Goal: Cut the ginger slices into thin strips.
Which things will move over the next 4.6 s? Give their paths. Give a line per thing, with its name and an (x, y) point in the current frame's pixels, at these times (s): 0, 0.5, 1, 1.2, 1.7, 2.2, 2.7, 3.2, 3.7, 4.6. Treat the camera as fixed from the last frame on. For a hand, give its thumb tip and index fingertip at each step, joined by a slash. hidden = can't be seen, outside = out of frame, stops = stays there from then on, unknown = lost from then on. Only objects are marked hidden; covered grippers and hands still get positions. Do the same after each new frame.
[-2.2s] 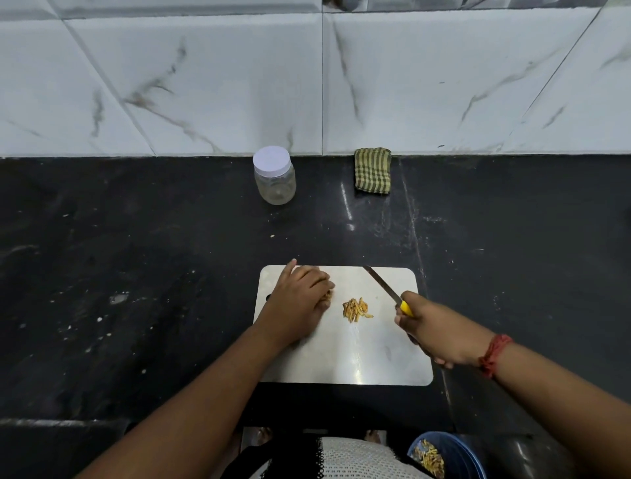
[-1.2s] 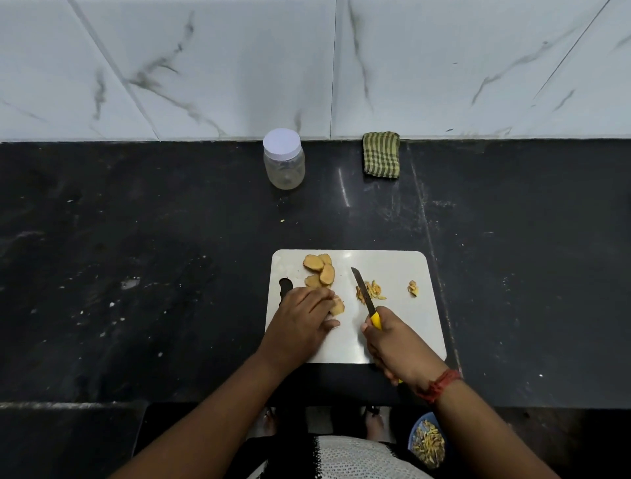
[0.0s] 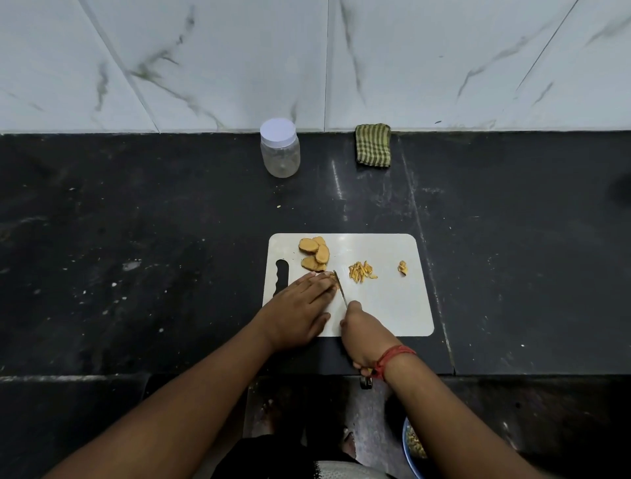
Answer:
knife with yellow handle: (346, 302) (347, 308) (357, 320) (351, 314) (343, 303) (342, 302) (354, 315) (342, 302) (341, 299) (357, 312)
right hand: (353, 332)/(350, 319) (351, 331)/(348, 324) (366, 352)/(359, 341) (357, 339)/(352, 330) (346, 325)/(345, 319) (346, 327)/(347, 316) (363, 341)/(357, 330) (344, 321)/(343, 317) (345, 322)/(344, 314) (365, 338)/(360, 328)

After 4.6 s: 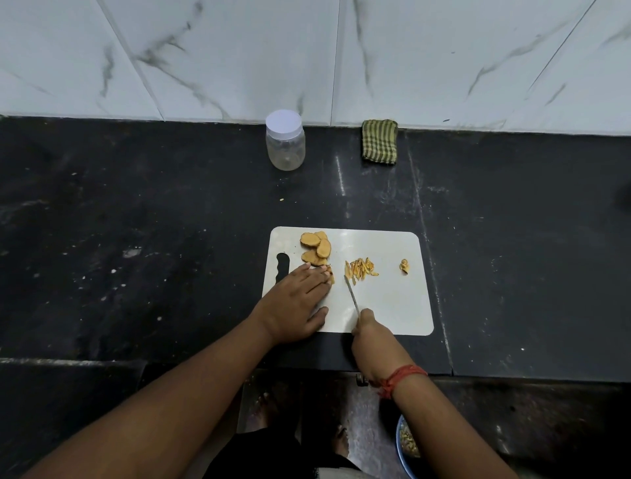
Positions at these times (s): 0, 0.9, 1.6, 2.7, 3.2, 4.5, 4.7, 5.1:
knife with yellow handle: (357, 308) (341, 295) (343, 295) (346, 297) (344, 295) (345, 302) stops
right hand: (364, 334)/(359, 324) (345, 317)/(345, 307) (345, 318)/(345, 311) (345, 317)/(347, 313) (344, 314)/(346, 311) (345, 322)/(347, 318) (343, 318)/(341, 319) (347, 321)/(347, 318)

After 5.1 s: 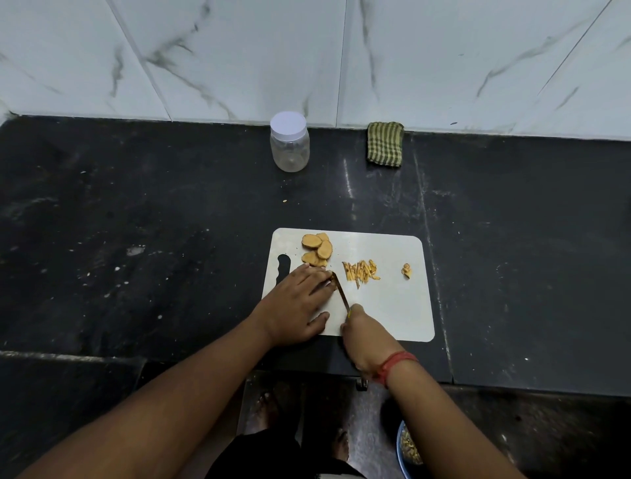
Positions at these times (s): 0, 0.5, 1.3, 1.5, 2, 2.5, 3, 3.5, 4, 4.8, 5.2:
knife with yellow handle: (347, 305) (343, 302) (350, 314) (350, 320) (353, 312) (348, 306) stops
right hand: (346, 325)/(346, 322) (349, 327)/(348, 317) (356, 337)/(353, 329) (359, 347)/(353, 339) (355, 331)/(355, 326) (349, 324)/(351, 320) (349, 328)/(350, 327) (343, 323)/(345, 320) (348, 323)/(350, 319) stops

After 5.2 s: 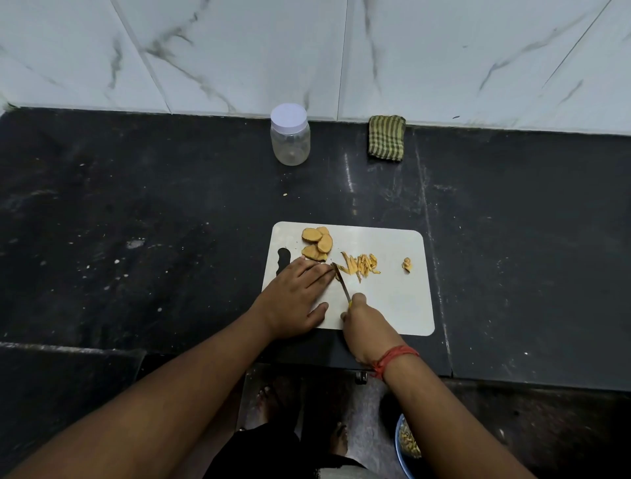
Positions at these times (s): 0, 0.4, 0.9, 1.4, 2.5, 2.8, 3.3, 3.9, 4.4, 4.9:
knife with yellow handle: (348, 296) (352, 301) (350, 306) (353, 306) (350, 300) (349, 299) (351, 302) (348, 300) (353, 311) (355, 310)
right hand: (348, 315)/(350, 309) (350, 315)/(354, 315) (353, 328)/(353, 322) (357, 327)/(356, 321) (349, 318)/(352, 314) (349, 320)/(352, 315) (346, 320)/(351, 322) (352, 322)/(354, 315) (355, 330)/(356, 329) (345, 319)/(353, 329)

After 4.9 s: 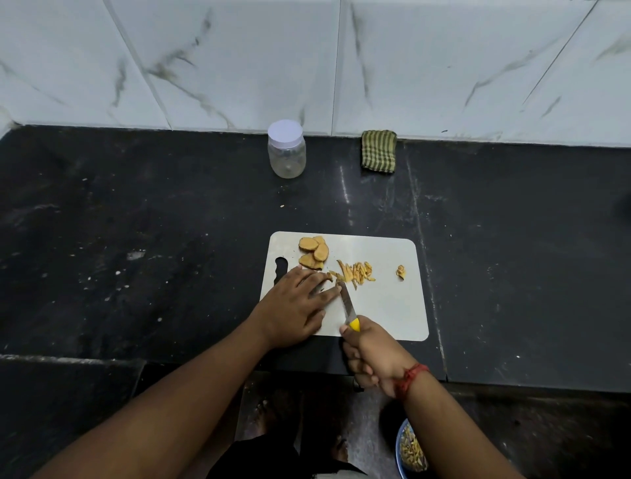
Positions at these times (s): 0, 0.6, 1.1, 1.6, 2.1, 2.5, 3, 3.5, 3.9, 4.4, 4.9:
knife with yellow handle: (351, 315) (385, 301) (391, 301) (377, 290) (369, 276) (370, 289) (347, 314) (342, 311) (344, 319) (346, 321) (341, 313)
oval ginger slice: (320, 253) (320, 253) (320, 253) (320, 253) (324, 250) (329, 296) stops
left hand: (323, 310)/(335, 284) (332, 314)/(329, 289) (353, 300)/(341, 269) (320, 273)/(317, 253) (317, 246)/(318, 247) (322, 277)/(324, 273) (325, 318)/(329, 295) stops
right hand: (341, 324)/(349, 333) (372, 309)/(383, 322) (377, 310)/(384, 322) (364, 300)/(372, 311) (356, 285)/(362, 296) (357, 297)/(364, 309) (346, 328)/(352, 332) (345, 333)/(348, 323) (349, 345)/(350, 335) (348, 341)/(349, 339) (342, 334)/(346, 325)

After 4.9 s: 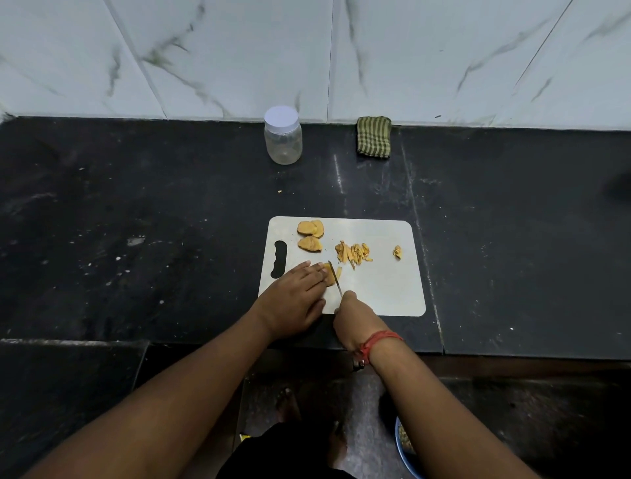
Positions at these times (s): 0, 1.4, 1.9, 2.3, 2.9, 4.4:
knife with yellow handle: (340, 291) (338, 286) (342, 304) (354, 305) (336, 286) (337, 286)
right hand: (342, 311)/(346, 303) (340, 306)/(343, 301) (347, 328)/(346, 323) (357, 325)/(355, 323) (337, 302)/(340, 295) (340, 307)/(341, 301)

